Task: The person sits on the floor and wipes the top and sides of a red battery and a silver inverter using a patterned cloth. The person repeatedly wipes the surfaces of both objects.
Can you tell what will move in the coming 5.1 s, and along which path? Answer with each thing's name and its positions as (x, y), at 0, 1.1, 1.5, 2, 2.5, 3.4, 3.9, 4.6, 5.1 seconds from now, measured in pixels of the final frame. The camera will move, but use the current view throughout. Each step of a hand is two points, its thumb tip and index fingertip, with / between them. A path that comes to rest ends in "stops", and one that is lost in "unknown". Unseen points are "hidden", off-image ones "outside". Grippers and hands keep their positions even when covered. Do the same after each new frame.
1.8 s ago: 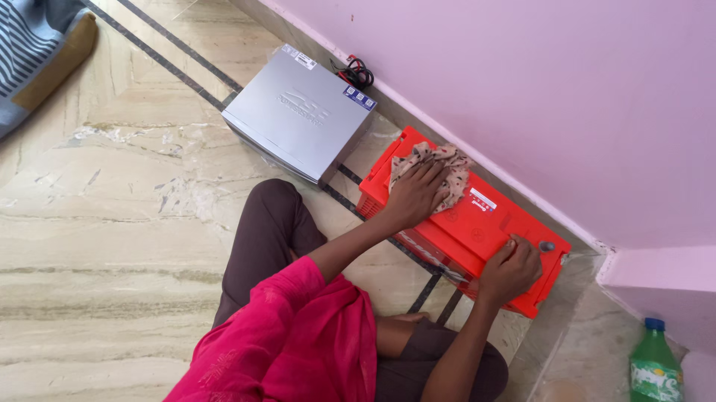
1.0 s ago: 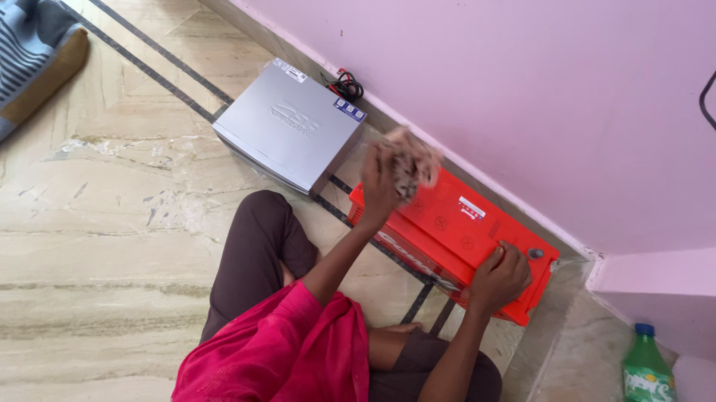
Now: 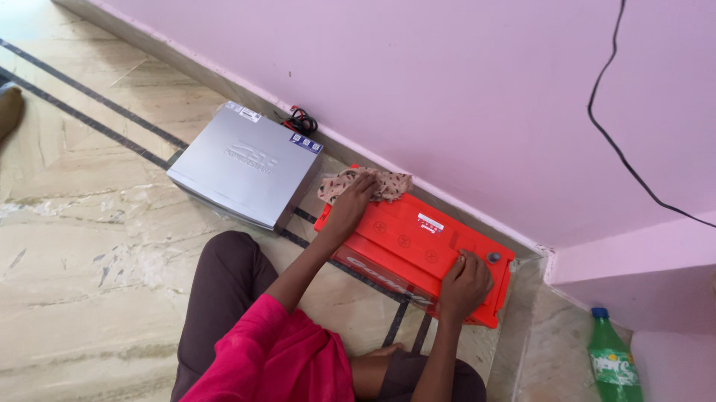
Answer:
patterned beige and red cloth: (365, 185) (412, 241) (419, 249) (437, 246) (448, 273) (432, 269) (389, 238) (403, 246) (448, 257)
left hand: (363, 199)/(375, 183) (372, 205)/(371, 190) (370, 206)/(369, 202) (370, 207)/(366, 203) (370, 207)/(365, 204) (364, 205)/(362, 204) (361, 205)/(363, 204) (362, 211)/(365, 196) (362, 212)/(363, 196)
right hand: (463, 257)/(463, 252) (375, 210)/(405, 194) (389, 219)/(425, 207) (410, 214)/(442, 204) (433, 240)/(467, 237) (417, 240)/(450, 238) (371, 234)/(381, 214) (382, 234)/(405, 226) (430, 252)/(447, 235)

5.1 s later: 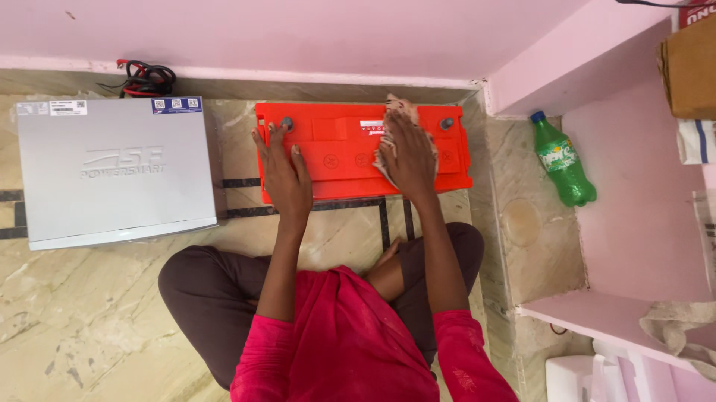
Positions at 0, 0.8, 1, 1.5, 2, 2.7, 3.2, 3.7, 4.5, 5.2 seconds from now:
patterned beige and red cloth: (404, 138) (447, 167) (439, 149) (448, 156) (452, 157) (451, 158) (422, 184) (340, 184) (280, 202) (288, 213)
left hand: (294, 146)/(283, 126) (297, 145)/(289, 129) (298, 144)/(289, 130) (301, 144)/(294, 132) (301, 147)/(295, 137) (298, 150)/(296, 138) (301, 145)/(298, 134) (299, 146)/(293, 138) (258, 139)/(280, 129) (269, 220)/(260, 212)
right hand: (384, 144)/(392, 116) (451, 163)/(465, 151) (455, 127)/(460, 124) (455, 136)/(455, 144) (454, 137)/(455, 150) (460, 143)/(465, 150) (397, 193)/(416, 176) (328, 194)/(326, 185) (278, 203)/(268, 184) (306, 222)/(291, 211)

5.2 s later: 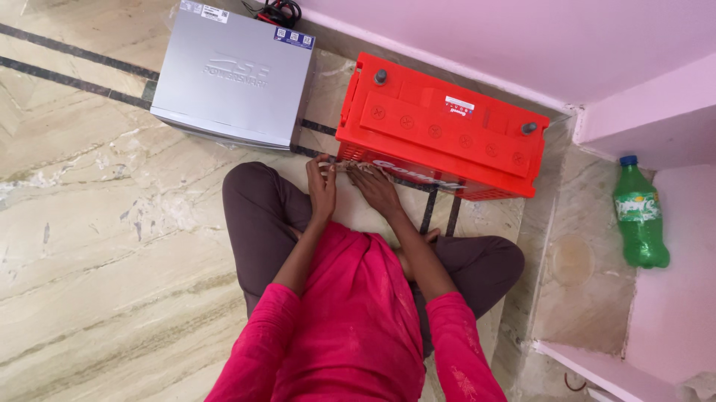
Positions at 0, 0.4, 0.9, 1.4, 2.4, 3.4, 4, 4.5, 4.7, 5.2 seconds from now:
patterned beige and red cloth: (348, 166) (383, 162) (461, 207) (455, 191) (360, 189) (379, 183) (398, 119) (438, 112) (410, 92) (412, 91)
left hand: (331, 164)/(326, 155) (330, 170)/(326, 161) (335, 172)/(332, 165) (339, 173)/(339, 168) (353, 188)/(343, 157) (357, 202)/(373, 158) (405, 125)/(400, 98) (466, 136)/(471, 103) (435, 100)/(420, 67) (425, 101)/(421, 77)
right hand: (359, 182)/(350, 167) (397, 177)/(387, 164) (472, 204)/(488, 204) (452, 191)/(473, 187) (385, 186)/(380, 174) (417, 172)/(409, 164) (481, 118)/(495, 100) (486, 127)/(494, 107) stops

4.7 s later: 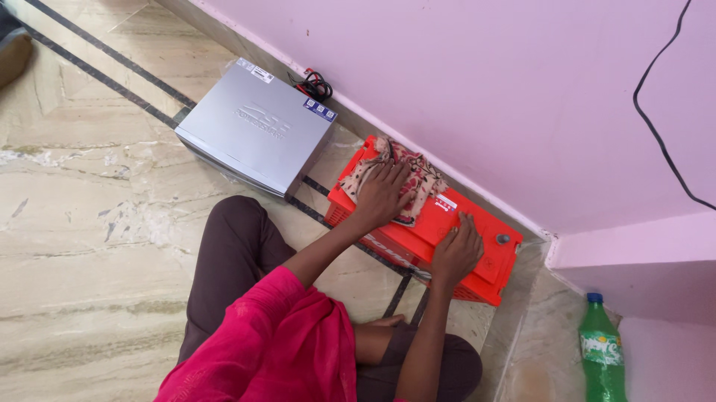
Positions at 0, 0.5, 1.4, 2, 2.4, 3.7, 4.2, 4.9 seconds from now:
patterned beige and red cloth: (395, 182) (396, 181) (398, 178) (419, 193) (399, 180) (410, 180) (410, 191) (471, 228)
left hand: (414, 193)/(408, 165) (405, 191)/(406, 172) (408, 189)/(405, 173) (438, 213)/(435, 187) (412, 195)/(407, 172) (428, 187)/(423, 170) (426, 207)/(427, 183) (473, 258)/(490, 239)
right hand: (454, 229)/(462, 214) (456, 230)/(466, 216) (460, 228)/(470, 217) (461, 229)/(470, 218) (462, 229)/(471, 218) (468, 239)/(480, 232) (468, 238)/(481, 232) (507, 264)/(526, 266)

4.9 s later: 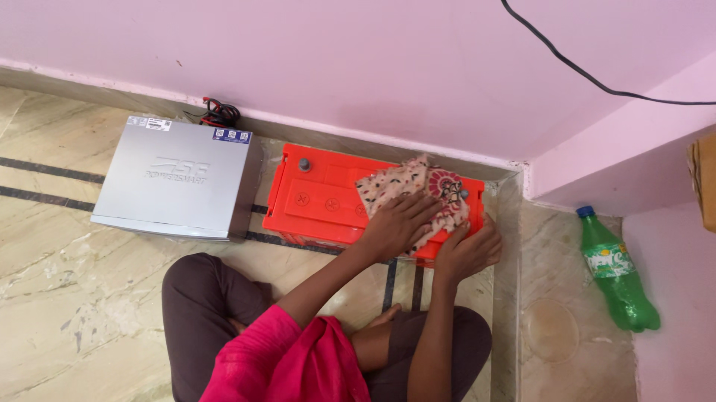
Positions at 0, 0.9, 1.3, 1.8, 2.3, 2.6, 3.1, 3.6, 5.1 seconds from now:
patterned beige and red cloth: (416, 199) (443, 191) (451, 189) (353, 184) (305, 181) (209, 199) (211, 149) (219, 191) (211, 186)
left hand: (429, 228)/(439, 201) (467, 200)/(466, 183) (459, 197)/(475, 193) (364, 206)/(375, 184) (298, 211)/(302, 186) (206, 217)/(196, 194) (209, 164)/(191, 145) (215, 211)/(199, 189) (219, 223)/(211, 206)
right hand: (466, 220)/(485, 214) (478, 227)/(487, 224) (475, 227)/(478, 223) (468, 225)/(468, 220) (384, 210)/(391, 196) (361, 202)/(369, 186) (318, 189)/(325, 173) (322, 188)/(327, 173) (325, 187)/(330, 173)

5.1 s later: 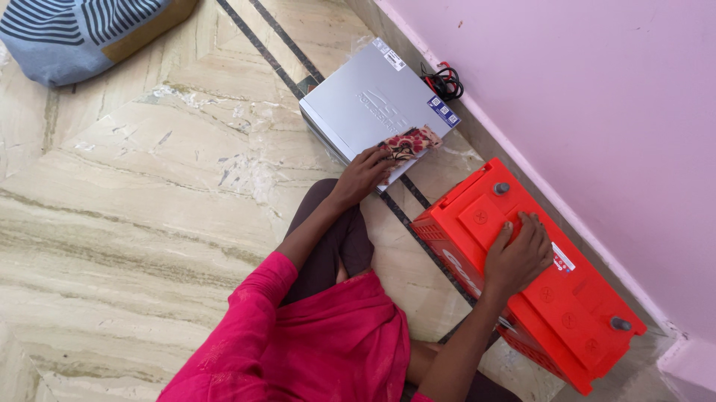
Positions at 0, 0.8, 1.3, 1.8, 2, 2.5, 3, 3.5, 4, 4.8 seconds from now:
patterned beige and red cloth: (407, 146) (371, 128) (408, 149) (399, 143) (386, 147) (358, 102) (380, 141) (412, 121) (406, 134) (408, 136)
left hand: (388, 178)/(394, 162) (350, 138)/(357, 131) (398, 181)/(401, 164) (365, 153)/(366, 133) (351, 144)/(350, 129) (362, 114)/(377, 90) (387, 165)/(384, 142) (433, 155)/(439, 123) (408, 166)/(430, 141) (427, 153)/(441, 129)

